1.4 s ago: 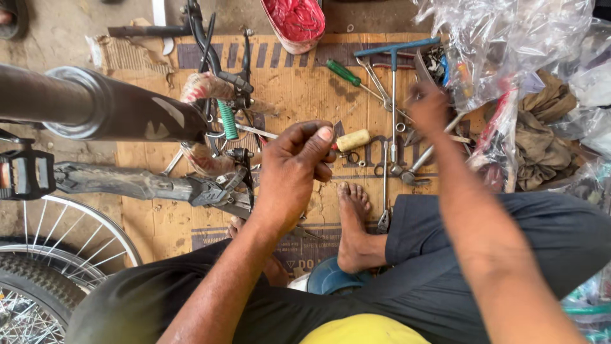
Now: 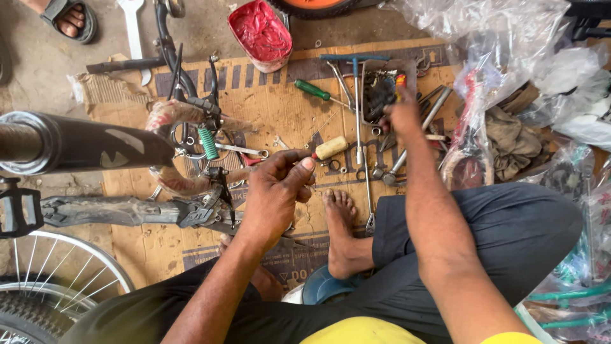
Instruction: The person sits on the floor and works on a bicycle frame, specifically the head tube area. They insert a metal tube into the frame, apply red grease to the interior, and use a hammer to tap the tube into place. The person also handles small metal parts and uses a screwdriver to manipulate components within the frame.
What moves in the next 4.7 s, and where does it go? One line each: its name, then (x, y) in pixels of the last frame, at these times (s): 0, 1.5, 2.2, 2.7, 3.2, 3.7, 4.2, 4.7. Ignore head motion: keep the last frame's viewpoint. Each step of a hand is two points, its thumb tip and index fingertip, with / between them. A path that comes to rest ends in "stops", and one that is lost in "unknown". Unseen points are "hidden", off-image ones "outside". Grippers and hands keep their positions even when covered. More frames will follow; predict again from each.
thin metal headset washer: (362, 175) (362, 175) hidden hidden hidden hidden hidden outside
left hand: (310, 163)/(312, 158) (317, 168)/(310, 147) (313, 152)/(311, 147) (309, 152)/(307, 145) (309, 153)/(305, 147) (290, 142)/(297, 152) (116, 218)/(131, 217) outside
right hand: (392, 108)/(402, 89) (367, 172)/(367, 175) (348, 186)/(353, 182) (343, 173)/(348, 156) (339, 183)/(339, 165) (316, 153)/(314, 149) unknown

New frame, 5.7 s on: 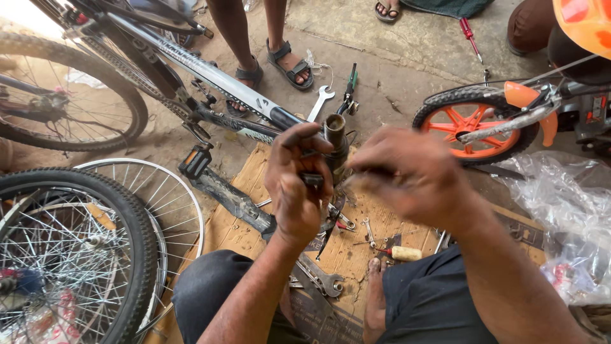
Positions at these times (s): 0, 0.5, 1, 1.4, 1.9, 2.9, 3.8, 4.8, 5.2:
black headset locknut: hidden (359, 197) (344, 165) (337, 149) (345, 151) (346, 145) (327, 118) (333, 122) (333, 120)
left hand: (284, 174)/(312, 126) (303, 162)/(322, 149) (323, 156)/(316, 137) (347, 152)/(337, 123) (357, 143)/(352, 120) (354, 138)/(350, 118) (351, 146)/(338, 115) stops
right hand: (352, 179)/(353, 161) (352, 202)/(354, 183) (363, 172)/(363, 140) (362, 160)/(360, 133) (362, 155)/(367, 129) (368, 150)/(369, 118) (353, 121)/(344, 100) (345, 124)/(351, 87) (342, 120)/(342, 93)

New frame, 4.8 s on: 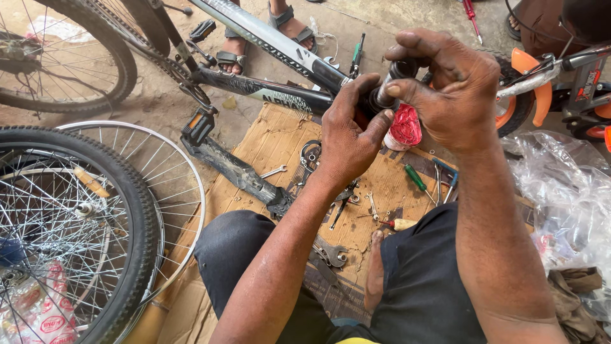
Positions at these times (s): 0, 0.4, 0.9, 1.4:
black headset locknut: (403, 70) (400, 67) (418, 52) (512, 137)
left hand: (389, 112)/(375, 75) (386, 112)/(373, 76) (367, 101)/(357, 83) (455, 141)/(452, 152)
right hand: (390, 82)/(403, 39) (388, 77)/(393, 46) (400, 59)/(414, 53) (481, 145)/(511, 116)

